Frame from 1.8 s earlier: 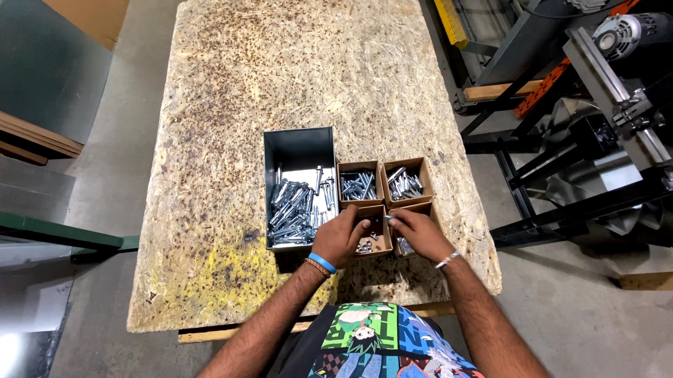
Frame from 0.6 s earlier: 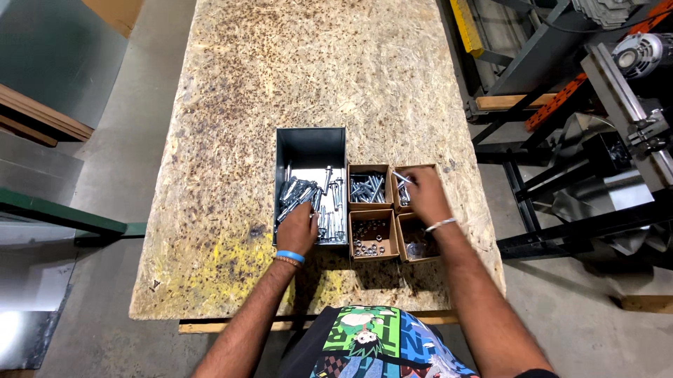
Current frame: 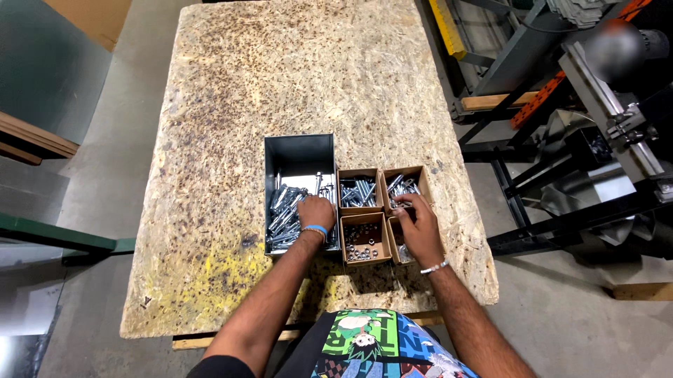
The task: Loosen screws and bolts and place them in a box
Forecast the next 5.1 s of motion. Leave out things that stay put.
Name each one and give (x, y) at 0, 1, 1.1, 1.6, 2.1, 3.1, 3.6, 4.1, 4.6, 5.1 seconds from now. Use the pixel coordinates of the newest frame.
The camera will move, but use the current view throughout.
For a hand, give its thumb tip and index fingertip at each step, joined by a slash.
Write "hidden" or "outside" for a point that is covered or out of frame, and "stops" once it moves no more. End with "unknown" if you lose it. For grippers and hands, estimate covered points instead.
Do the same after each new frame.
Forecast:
steel sleeve anchor bolt: hidden (373, 228) (377, 232) (380, 228) (377, 224) (427, 237) (411, 190) (383, 179) hidden hidden
left hand: (335, 205)/(324, 208) (368, 234)/(369, 225) (372, 238)/(372, 231) (379, 226)/(370, 240) (382, 229)/(372, 230) (354, 228)/(349, 235) (338, 225)/(333, 234) (311, 222)/(308, 221) (331, 200)/(329, 203) (361, 222)/(359, 223)
right hand: (397, 210)/(393, 201) (382, 230)/(371, 236) (386, 232)/(373, 240) (383, 230)/(376, 231) (381, 228)/(374, 226) (419, 238)/(422, 237) (405, 202)/(424, 177) (385, 192)/(381, 169) (393, 226)/(393, 207) (381, 219)/(370, 212)

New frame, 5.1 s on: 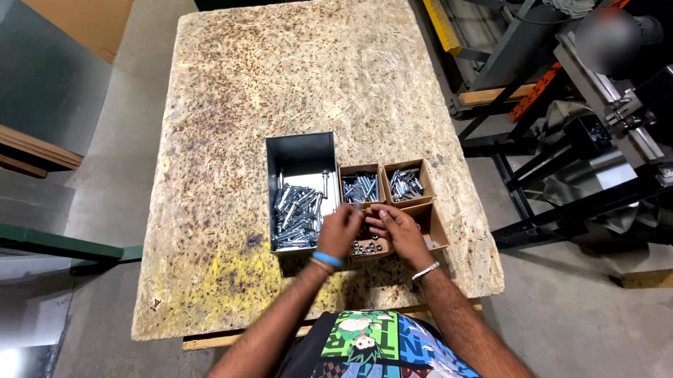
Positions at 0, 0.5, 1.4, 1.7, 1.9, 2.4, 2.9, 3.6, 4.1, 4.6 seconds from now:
steel sleeve anchor bolt: (367, 214) (393, 233) (383, 218) (409, 219) (432, 226) (416, 183) (368, 175) hidden hidden hidden
steel sleeve anchor bolt: hidden hidden hidden hidden hidden hidden hidden hidden (378, 216) (378, 232)
left hand: (363, 215)/(361, 217) (388, 240)/(389, 232) (371, 216)/(362, 237) (357, 215)/(353, 234) (351, 217)/(346, 237) (334, 217)/(332, 236) (319, 222)/(315, 221) (333, 218)/(331, 210) (373, 225)/(366, 223) (378, 223)/(368, 236)
right hand: (382, 212)/(371, 206) (393, 239)/(380, 236) (388, 218)/(382, 218) (412, 221)/(407, 222) (426, 229)/(429, 229) (411, 189)/(434, 174) (377, 184)/(374, 167) (394, 209)/(390, 197) (379, 208)/(370, 204) (382, 228)/(375, 232)

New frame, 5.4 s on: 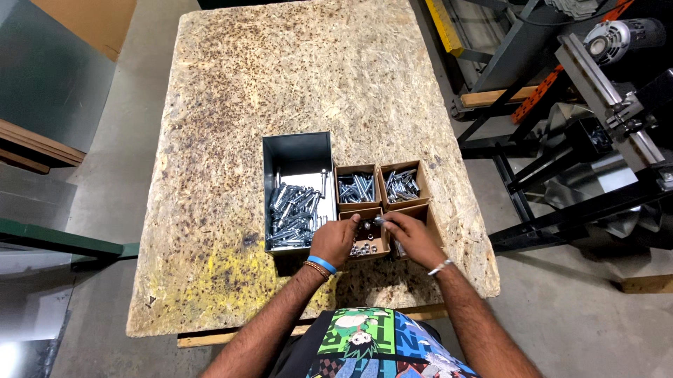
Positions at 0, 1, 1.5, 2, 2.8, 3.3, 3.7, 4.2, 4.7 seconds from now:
steel sleeve anchor bolt: (379, 220) (414, 188) (366, 175) hidden hidden hidden hidden hidden hidden
steel sleeve anchor bolt: (323, 183) (323, 183) (323, 183) (324, 176) (361, 207) (372, 235) (371, 234) (370, 227) (371, 223)
left hand: (356, 215)/(352, 242) (340, 218)/(338, 239) (313, 216)/(309, 216) (327, 188)/(325, 187) (363, 216)/(359, 218) (370, 241)/(369, 237) (368, 241)/(366, 240) (371, 228)/(362, 235) (364, 223)/(356, 230)
right hand: (385, 223)/(381, 219) (402, 197)/(415, 176) (374, 186)/(372, 172) (378, 208)/(377, 201) (370, 207)/(360, 201) (376, 237)/(368, 245) (371, 237)/(367, 248) (374, 226)/(369, 232) (377, 226)/(371, 226)

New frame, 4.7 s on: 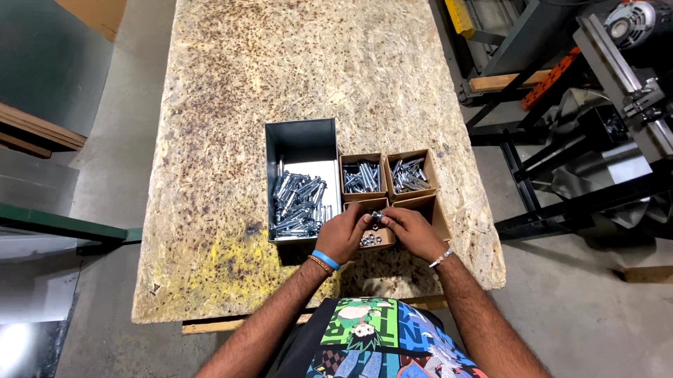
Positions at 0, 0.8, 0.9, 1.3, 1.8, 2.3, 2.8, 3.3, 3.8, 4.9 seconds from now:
steel sleeve anchor bolt: (376, 215) (429, 221) (433, 221) (418, 181) (374, 169) hidden hidden hidden hidden hidden
steel sleeve anchor bolt: hidden hidden hidden hidden hidden hidden (368, 201) (376, 226) (375, 223) (436, 223)
left hand: (369, 215)/(360, 222) (363, 219)/(353, 232) (359, 220)/(352, 232) (343, 213)/(336, 225) (303, 206)/(298, 208) (322, 192)/(318, 192) (367, 217)/(362, 210) (375, 220)/(365, 243) (373, 220)/(367, 238) (373, 216)/(373, 224)
right hand: (383, 218)/(376, 218) (418, 222)/(420, 217) (427, 226)/(432, 221) (408, 184)/(428, 161) (383, 179)/(379, 169) (379, 195)/(376, 189) (367, 205)/(360, 203) (378, 230)/(376, 238) (379, 221)/(373, 221) (437, 231)/(430, 224)

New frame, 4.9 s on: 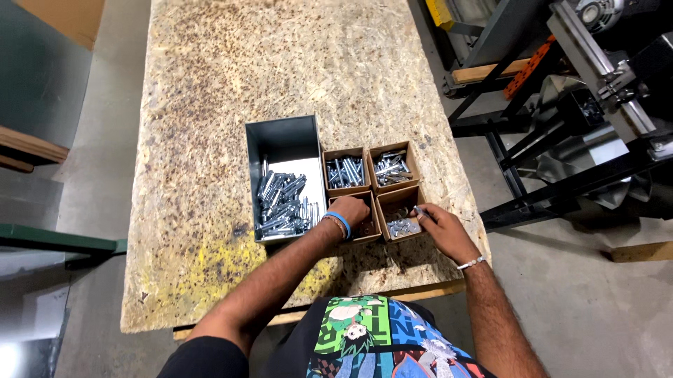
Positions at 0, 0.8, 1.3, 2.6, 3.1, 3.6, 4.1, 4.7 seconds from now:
steel sleeve anchor bolt: (419, 211) (431, 206) (395, 160) hidden hidden hidden hidden hidden
steel sleeve anchor bolt: hidden hidden hidden hidden (358, 224) (363, 220) (364, 209) (403, 205)
left hand: (359, 209)/(359, 217) (390, 211)/(387, 203) (340, 213)/(337, 211) (318, 196)/(311, 185) (356, 222)/(356, 214) (359, 214)/(351, 221) (353, 199)/(346, 225) (348, 204)/(337, 220)
right hand: (420, 218)/(413, 212) (430, 210)/(421, 200) (389, 175)/(403, 150) (375, 217)/(371, 204) (367, 227)/(354, 229) (368, 223)/(362, 227) (372, 211)/(366, 213) (404, 212)/(398, 210)

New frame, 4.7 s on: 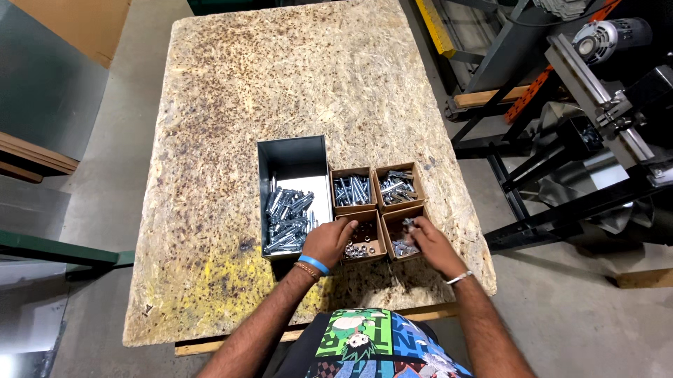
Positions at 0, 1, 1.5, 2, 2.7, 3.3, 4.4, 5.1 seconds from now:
steel sleeve anchor bolt: (409, 224) (382, 179) hidden hidden hidden hidden hidden hidden
steel sleeve anchor bolt: hidden hidden hidden hidden (318, 228) (355, 216) (367, 221) (371, 220)
left hand: (355, 222)/(344, 237) (313, 219)/(308, 229) (322, 218)/(319, 217) (321, 224)/(323, 216) (319, 221)/(314, 217) (344, 237)/(349, 237) (361, 217)/(362, 228) (360, 211)/(350, 235)
right hand: (409, 231)/(403, 228) (383, 194)/(383, 176) (371, 217)/(364, 202) (389, 222)/(385, 208) (378, 224)/(375, 210) (358, 225)/(350, 222) (376, 224)/(368, 228) (381, 225)/(374, 220)

